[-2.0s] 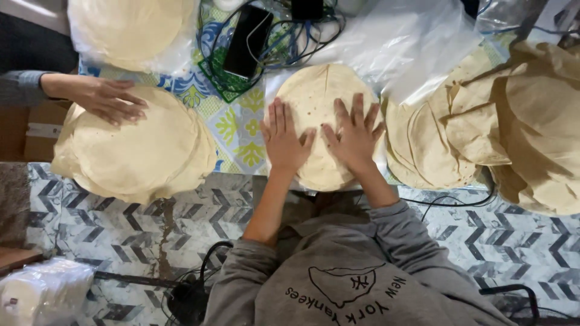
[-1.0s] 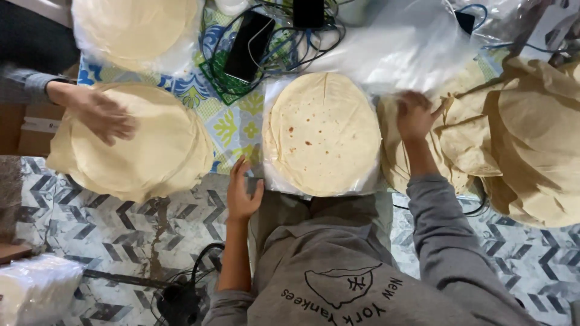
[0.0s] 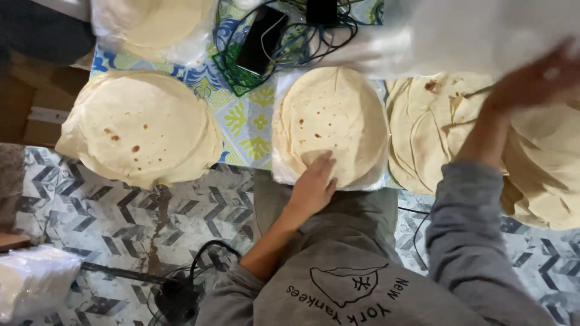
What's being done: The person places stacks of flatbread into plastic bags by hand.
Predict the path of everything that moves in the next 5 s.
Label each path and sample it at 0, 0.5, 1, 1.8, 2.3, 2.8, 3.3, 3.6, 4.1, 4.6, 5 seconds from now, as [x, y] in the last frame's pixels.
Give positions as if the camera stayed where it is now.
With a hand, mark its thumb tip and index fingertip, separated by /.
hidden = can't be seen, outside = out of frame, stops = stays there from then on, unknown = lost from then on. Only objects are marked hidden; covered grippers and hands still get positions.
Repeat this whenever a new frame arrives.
clear plastic sheet: [485, 36] [442, 38] [495, 36] [353, 119] [332, 122] [328, 127] [326, 127] [327, 128] stops
left hand: [334, 180]/[333, 160] [334, 186]/[333, 165] [331, 189]/[336, 165] [306, 149]/[299, 142] [313, 153]/[294, 139] [297, 154]/[288, 148] [286, 146]/[281, 123] [281, 144]/[275, 124] [280, 145]/[268, 126] [279, 173]/[271, 160] [295, 127]/[290, 113]
right hand: [474, 70]/[471, 56] [438, 54]/[447, 58] [470, 3]/outside [338, 161]/[340, 139] [354, 169]/[359, 148] [468, 76]/[468, 75] [381, 142]/[388, 137] [381, 158]/[386, 159] [382, 169]/[380, 170] [382, 173]/[380, 175] [385, 136]/[400, 122]

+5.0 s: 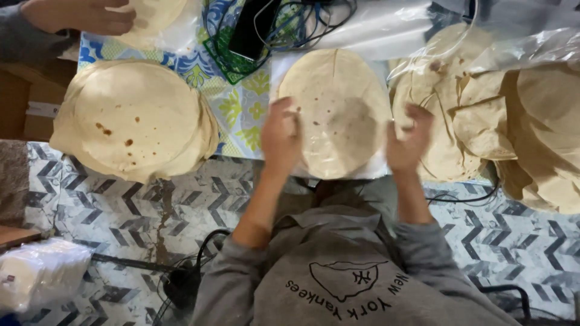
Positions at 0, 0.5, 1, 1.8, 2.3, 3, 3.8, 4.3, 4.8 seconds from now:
thin round flatbread: [483, 129] [483, 129] [483, 129] [472, 148] [405, 208] [335, 109] [347, 112] [341, 111] [336, 112]
left hand: [297, 117]/[291, 102] [303, 95]/[283, 79] [306, 141]/[295, 117] [262, 150]/[257, 137] [368, 214]/[376, 164] [291, 115]/[281, 106] [322, 166]/[313, 171] [312, 151]/[306, 145] [296, 143]/[289, 140]
right hand: [392, 124]/[408, 109] [343, 90]/[355, 70] [345, 141]/[352, 119] [487, 146]/[491, 146] [408, 193]/[416, 180] [383, 95]/[393, 88] [397, 78]/[409, 63] [382, 105]/[394, 100] [381, 111]/[396, 100]

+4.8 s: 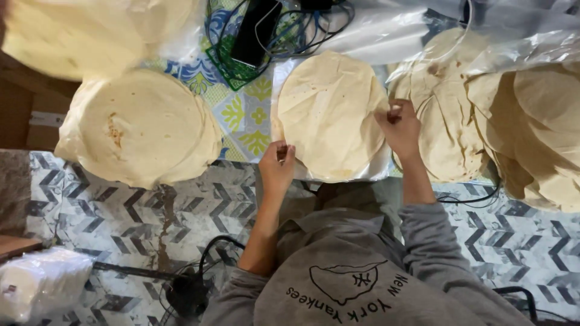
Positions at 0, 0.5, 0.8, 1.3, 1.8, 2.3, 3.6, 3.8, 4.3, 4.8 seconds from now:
clear plastic sheet: [518, 49] [518, 49] [517, 46] [374, 161] [372, 190] [350, 139] [332, 119] stops
left hand: [292, 148]/[286, 145] [294, 189]/[293, 184] [294, 182]/[295, 179] [328, 171]/[324, 153] [341, 222]/[363, 208] [287, 139]/[283, 113] [280, 170]/[273, 162] [260, 154]/[251, 146] [311, 105]/[288, 80] [253, 95]/[272, 95]
right hand: [377, 112]/[392, 102] [445, 78]/[455, 61] [458, 75]/[458, 67] [346, 223]/[342, 218] [363, 203]/[360, 189] [410, 115]/[414, 118] [383, 158]/[395, 137] [398, 146]/[411, 131] [316, 103]/[324, 75] [376, 73]/[375, 76]

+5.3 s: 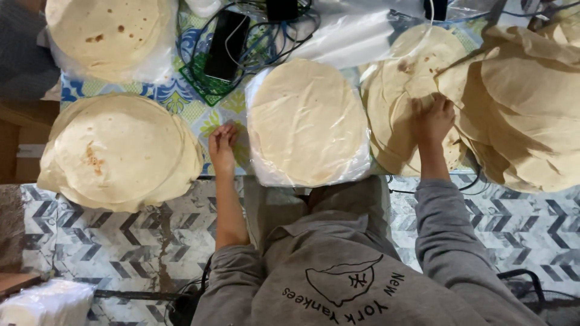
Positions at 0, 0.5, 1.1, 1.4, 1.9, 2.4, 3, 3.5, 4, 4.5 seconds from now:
thin round flatbread: [417, 127] [420, 125] [471, 121] [449, 139] [391, 187] [381, 179] [338, 227] [362, 181] [344, 180] [313, 120]
left hand: [224, 134]/[223, 128] [222, 135]/[220, 129] [222, 134]/[221, 130] [224, 127]/[222, 122] [355, 197]/[357, 171] [313, 191]/[313, 178] [339, 219]/[348, 195] [322, 194]/[318, 176] [271, 176]/[276, 172] [266, 122]/[258, 118]
right hand: [414, 100]/[435, 94] [390, 114]/[405, 103] [506, 127]/[503, 125] unknown

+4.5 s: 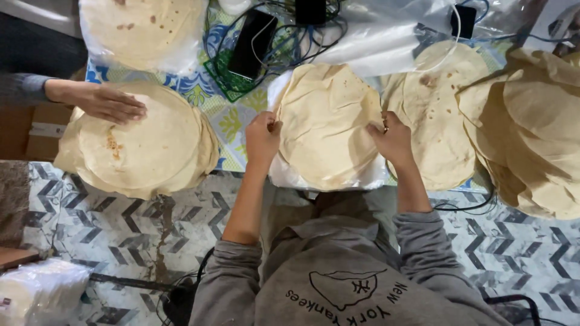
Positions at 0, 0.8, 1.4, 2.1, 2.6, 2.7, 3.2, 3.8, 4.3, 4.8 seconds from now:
clear plastic sheet: [372, 47] [372, 47] [372, 47] [372, 47] [372, 47] [366, 50] [374, 50] [396, 131] [355, 150] [332, 148]
left hand: [281, 123]/[274, 117] [281, 140]/[274, 131] [322, 124]/[321, 105] [287, 107]/[275, 96] [260, 150]/[255, 137] [260, 152]/[254, 140] [260, 153]/[257, 144] [311, 162]/[296, 138] [309, 151]/[308, 142] [276, 145]/[273, 149]
right hand: [369, 125]/[381, 114] [368, 147]/[392, 120] [335, 120]/[334, 101] [350, 92]/[355, 82] [406, 48]/[406, 44] [412, 38]/[414, 27] [420, 47]/[426, 46] [430, 128]/[419, 119] [389, 150]/[389, 141] [385, 114]/[386, 104]

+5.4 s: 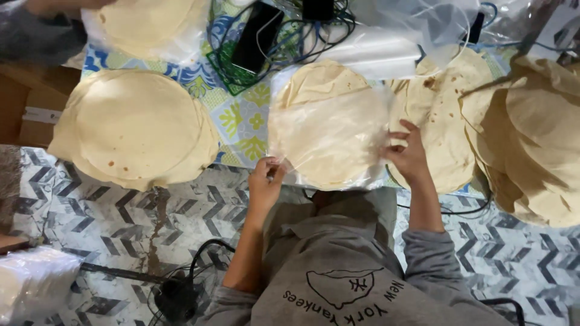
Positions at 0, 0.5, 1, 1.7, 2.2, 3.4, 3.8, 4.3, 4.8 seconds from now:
clear plastic sheet: [331, 138] [336, 147] [334, 152] [337, 152] [327, 152] [328, 129] [331, 110] [330, 110] [345, 103]
left hand: [283, 167]/[276, 161] [285, 170]/[279, 164] [334, 203]/[339, 187] [330, 200]/[337, 186] [307, 183]/[307, 175] [344, 148]/[328, 109] [288, 130]/[273, 113] [287, 130]/[284, 129] [280, 106]/[276, 120]
right hand: [383, 151]/[403, 122] [386, 159]/[404, 143] [344, 167]/[344, 155] [339, 171]/[340, 163] [348, 146]/[351, 144] [375, 136]/[369, 139] [383, 127]/[379, 125] [388, 117]/[387, 114] [403, 98]/[403, 100]

